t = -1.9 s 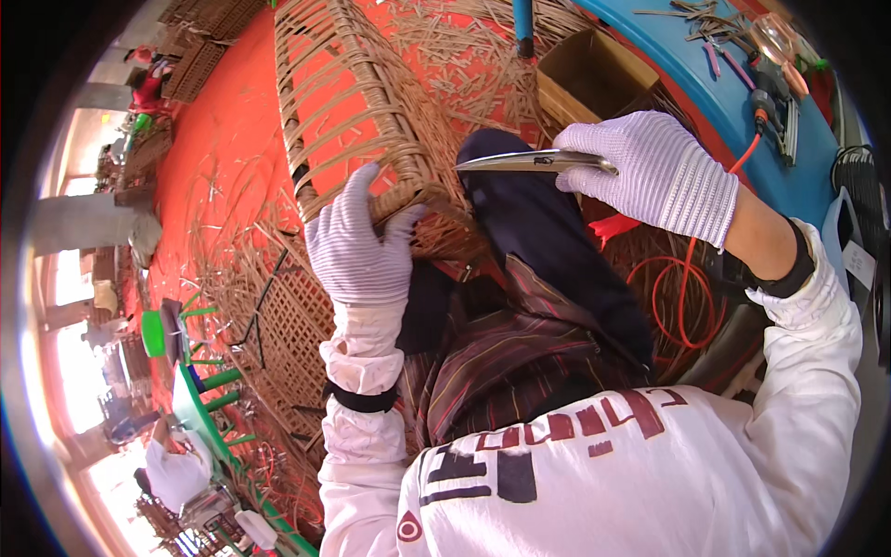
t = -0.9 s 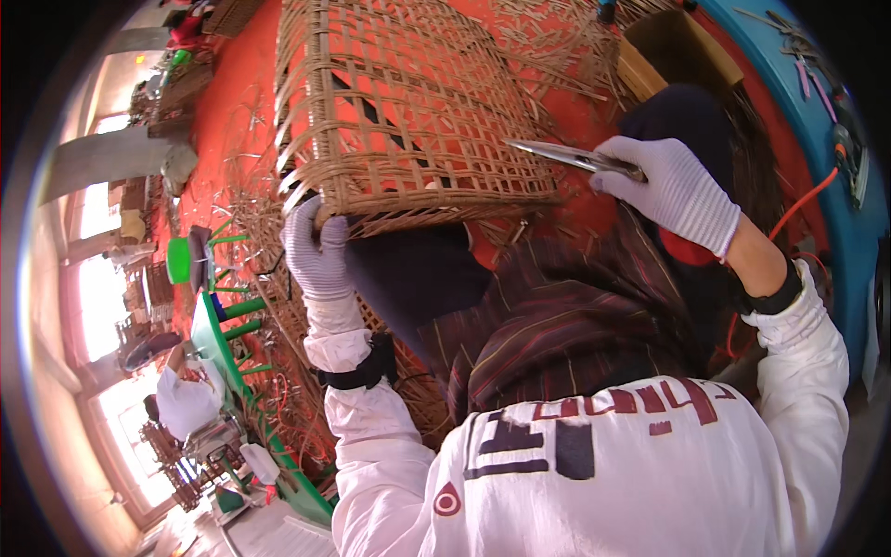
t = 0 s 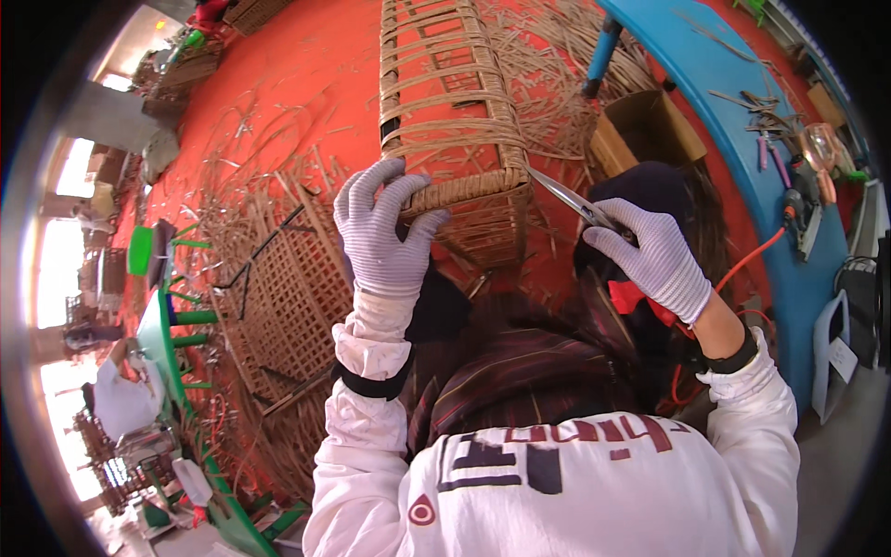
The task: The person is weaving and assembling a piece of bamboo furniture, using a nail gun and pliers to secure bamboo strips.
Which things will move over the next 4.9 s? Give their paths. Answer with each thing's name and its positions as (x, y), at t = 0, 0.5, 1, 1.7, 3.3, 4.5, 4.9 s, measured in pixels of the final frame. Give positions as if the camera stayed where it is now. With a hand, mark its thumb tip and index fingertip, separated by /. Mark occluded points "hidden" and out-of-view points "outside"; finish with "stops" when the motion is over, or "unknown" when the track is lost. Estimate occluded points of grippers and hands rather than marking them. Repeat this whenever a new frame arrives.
woven wicker furniture frame: (452, 118) (481, 109) (492, 109) (479, 100) (527, 125) (510, 126) (518, 128)
metal weaving tool with red ribbon: (578, 205) (637, 196) (621, 205) (553, 162) (676, 177) (657, 197) (654, 189)
left hand: (436, 215)/(414, 173) (454, 208)/(409, 171) (474, 205)/(450, 181) (504, 194)/(479, 173) (592, 185)/(570, 150) stops
right hand: (589, 236)/(595, 220) (642, 229)/(649, 214) (626, 241)/(635, 212) (580, 182)/(578, 140) (717, 193)/(713, 172) (670, 228)/(676, 192) (681, 213)/(677, 177)

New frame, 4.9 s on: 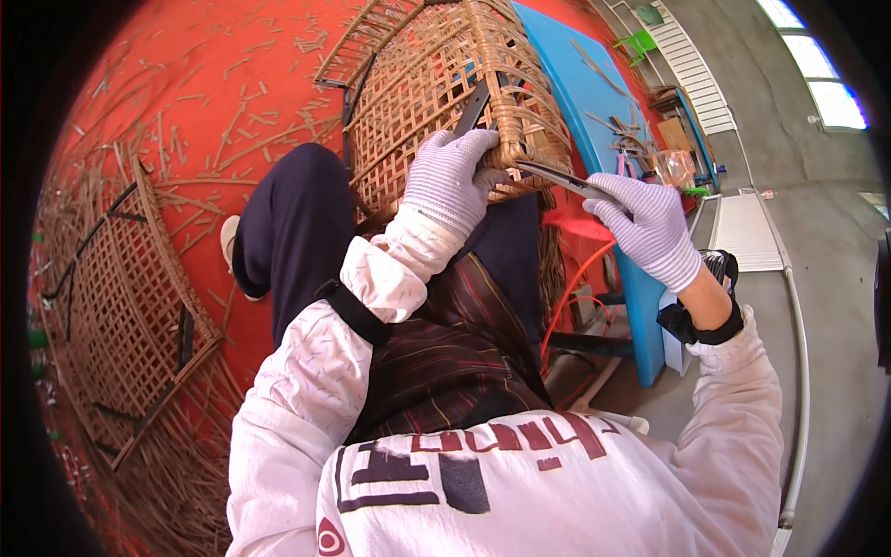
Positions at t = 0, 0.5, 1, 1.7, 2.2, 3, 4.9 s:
woven wicker furniture frame: (445, 104) (444, 102) (440, 102) (440, 101) (436, 71) (393, 56) (382, 62)
metal weaving tool with red ribbon: (571, 182) (560, 175) (556, 173) (611, 165) (544, 136) (566, 97) (544, 179)
left hand: (499, 173)/(488, 137) (499, 172)/(487, 137) (497, 172)/(488, 135) (489, 172)/(488, 141) (463, 16)/(474, 45) (436, 30)/(441, 60) (448, 25)/(455, 55)
right hand: (593, 204)/(594, 176) (579, 191)/(581, 180) (566, 186)/(574, 179) (636, 189)/(647, 180) (526, 151)/(529, 167) (561, 107)/(557, 120) (554, 205)/(553, 171)

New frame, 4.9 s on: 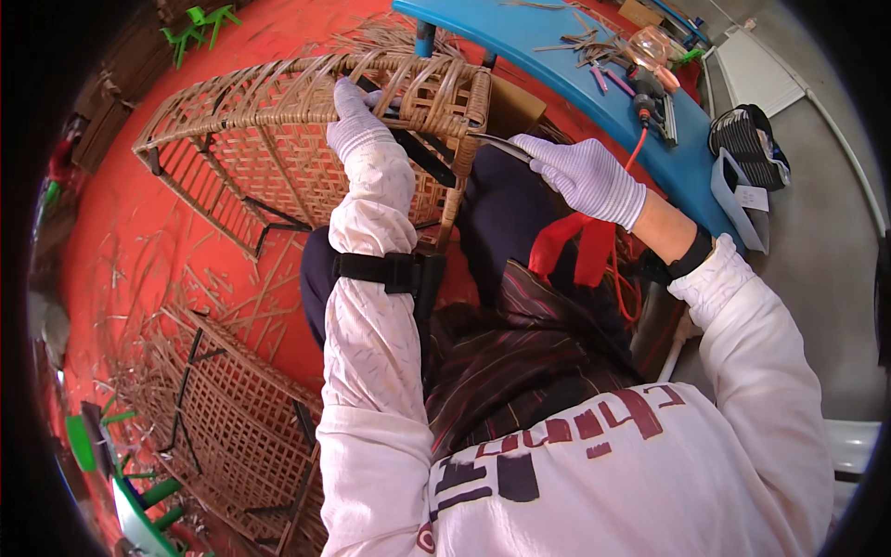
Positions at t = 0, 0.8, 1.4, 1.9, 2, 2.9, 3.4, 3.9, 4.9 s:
woven wicker furniture frame: (313, 146) (324, 131) (324, 128) (334, 127) (339, 130) (320, 154) (305, 167) (306, 168) (357, 140)
metal weaving tool with red ribbon: (512, 149) (512, 158) (484, 172) (523, 152) (530, 158) (496, 140) (478, 143) (491, 139) (447, 180)
left hand: (336, 82)/(366, 97) (331, 84)/(358, 98) (331, 90)/(355, 107) (317, 103)/(337, 119) (316, 111)/(334, 127) (316, 116)/(344, 126) (319, 118)/(342, 131) (313, 119)/(338, 130) (293, 135)/(317, 156)
right hand: (538, 166)/(514, 137) (542, 176)/(526, 155) (523, 166)/(489, 158) (537, 173)/(530, 154) (536, 178)/(530, 154) (533, 112)/(530, 106) (514, 116)/(511, 108) (522, 168)/(508, 147) (455, 204)/(468, 184)

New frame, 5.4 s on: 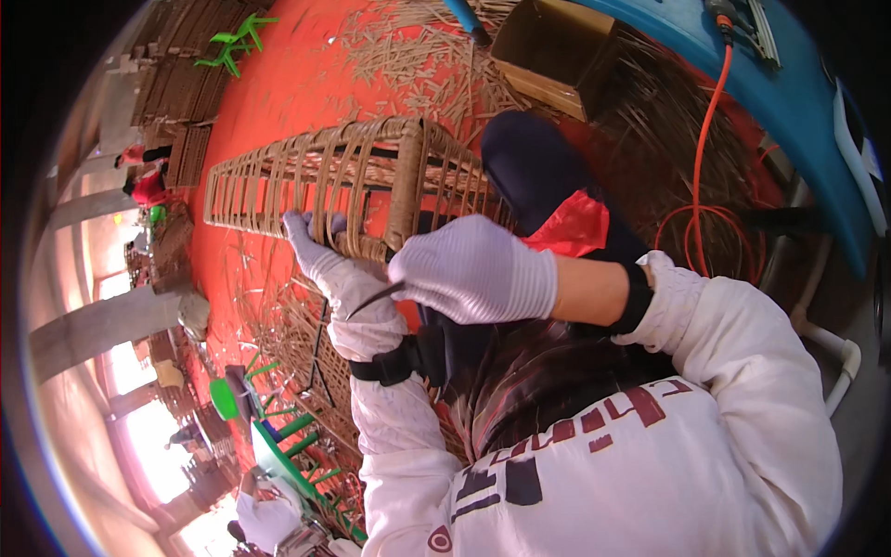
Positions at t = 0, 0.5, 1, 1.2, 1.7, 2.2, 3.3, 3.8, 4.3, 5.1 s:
woven wicker furniture frame: (351, 181) (343, 189) (340, 186) (339, 185) (333, 183) (319, 191) (321, 189) (315, 192) (301, 222) (299, 261)
metal weaving tool with red ribbon: (384, 292) (457, 191) (457, 187) (461, 189) (465, 189) (428, 235) (447, 111) (429, 106) (437, 83) (399, 202)
left hand: (286, 213)/(309, 224) (279, 219)/(313, 226) (278, 218)/(311, 224) (284, 213)/(310, 224) (284, 209)/(312, 216) (287, 200)/(315, 202) (415, 148)/(415, 129) (399, 139)/(406, 132) (320, 190)/(330, 188) (236, 286)/(242, 271)
right hand: (408, 295)/(407, 273) (425, 208)/(431, 218) (421, 203)/(436, 223) (423, 204)/(438, 218) (428, 199)/(436, 212) (425, 254)/(404, 226) (416, 138)/(433, 131) (402, 133)/(418, 133) (414, 118)/(431, 120) (379, 230)/(390, 224)

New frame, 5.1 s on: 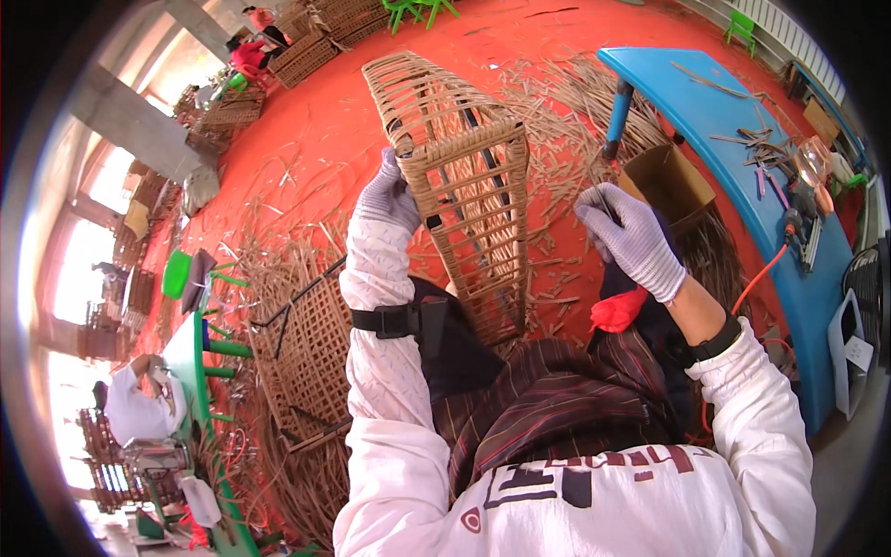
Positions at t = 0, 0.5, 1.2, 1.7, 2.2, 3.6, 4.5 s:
woven wicker furniture frame: (459, 188) (443, 191) (439, 191) (440, 189) (465, 185) (442, 192) (515, 192)
metal weaving tool with red ribbon: (608, 207) (607, 231) (603, 242) (602, 239) (586, 227) (505, 220) (608, 203)
left hand: (388, 156)/(401, 152) (349, 160)/(373, 154) (338, 166)/(369, 160) (345, 181)/(371, 174) (386, 182)/(404, 178) (351, 268)/(371, 267) (485, 212)/(499, 199)
right hand: (582, 213)/(584, 217) (584, 234)/(585, 239) (587, 251)/(588, 257) (586, 248)/(585, 253) (564, 235)/(565, 239) (489, 238)/(487, 240) (577, 225)/(589, 189)

